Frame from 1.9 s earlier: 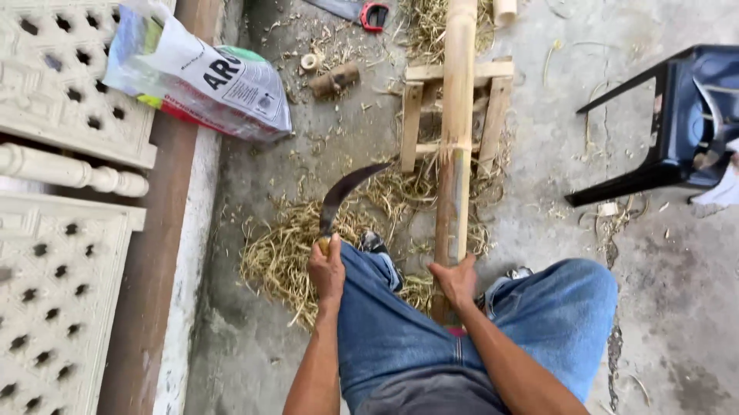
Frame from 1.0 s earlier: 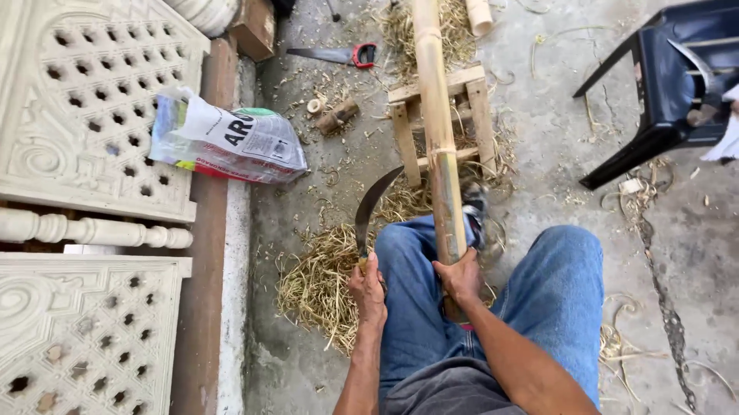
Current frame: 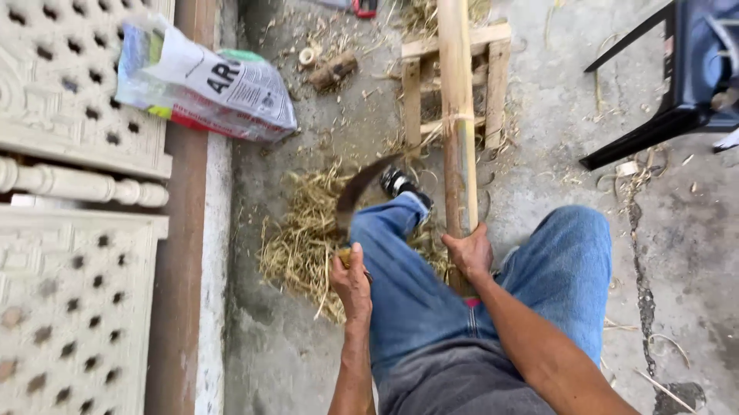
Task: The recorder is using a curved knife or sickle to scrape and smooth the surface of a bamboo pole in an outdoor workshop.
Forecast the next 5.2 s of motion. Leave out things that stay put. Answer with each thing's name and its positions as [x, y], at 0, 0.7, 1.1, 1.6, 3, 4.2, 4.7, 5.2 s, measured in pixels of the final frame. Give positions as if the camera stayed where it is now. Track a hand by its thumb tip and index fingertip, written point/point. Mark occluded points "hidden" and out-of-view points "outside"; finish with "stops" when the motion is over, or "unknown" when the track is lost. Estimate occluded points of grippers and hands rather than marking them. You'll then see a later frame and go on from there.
curved sickle with wooden handle: [350, 196] [433, 149] [458, 120] [470, 74] [469, 228] [475, 255] [462, 97] [466, 114]
left hand: [354, 242]/[356, 253] [413, 178]/[404, 192] [442, 130]/[426, 139] [456, 82]/[439, 87] [457, 229]/[442, 224] [461, 251]/[446, 245] [450, 106]/[434, 112] [454, 118]/[437, 118]
right hand: [443, 232]/[476, 225] [455, 224]/[485, 219] [485, 119]/[497, 107] [486, 79]/[494, 83] [485, 237]/[492, 242] [488, 266]/[496, 272] [479, 103]/[485, 106] [479, 122]/[493, 123]

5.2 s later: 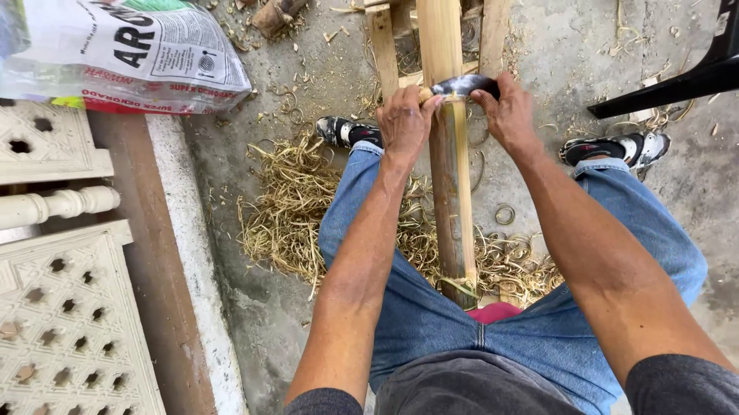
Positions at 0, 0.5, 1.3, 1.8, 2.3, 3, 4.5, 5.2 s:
curved sickle with wooden handle: [457, 85] [463, 153] [446, 73] [452, 83] [464, 186] [444, 79] [450, 215] [435, 57]
left hand: [442, 96]/[420, 95] [448, 168]/[427, 163] [428, 90]/[411, 94] [435, 95]/[415, 96] [448, 197]/[431, 192] [427, 91]/[414, 91] [430, 225]/[415, 225] [421, 71]/[407, 75]
right hand: [474, 92]/[492, 90] [481, 159]/[496, 163] [468, 73]/[477, 76] [469, 90]/[488, 90] [485, 189]/[499, 196] [466, 75]/[477, 79] [472, 219]/[482, 224] [462, 53]/[478, 56]

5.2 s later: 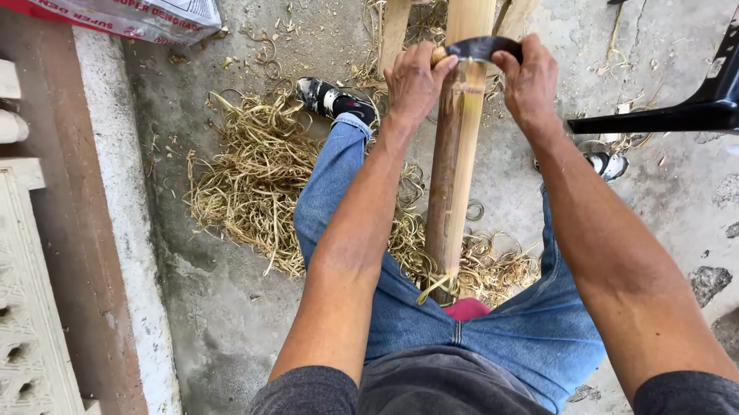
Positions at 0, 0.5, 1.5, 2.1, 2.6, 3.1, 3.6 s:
curved sickle with wooden handle: [472, 48] [462, 155] [468, 24] [454, 112] [441, 243] [459, 107] [473, 84]
left hand: [456, 61]/[437, 62] [447, 166]/[428, 162] [451, 37]/[431, 37] [439, 123]/[421, 121] [425, 249]/[410, 235] [443, 118]/[429, 115] [457, 95]/[437, 88]
right hand: [502, 51]/[516, 58] [483, 161]/[501, 170] [491, 28]/[509, 34] [477, 116]/[495, 124] [460, 251]/[475, 259] [485, 108]/[489, 112] [493, 88]/[505, 94]

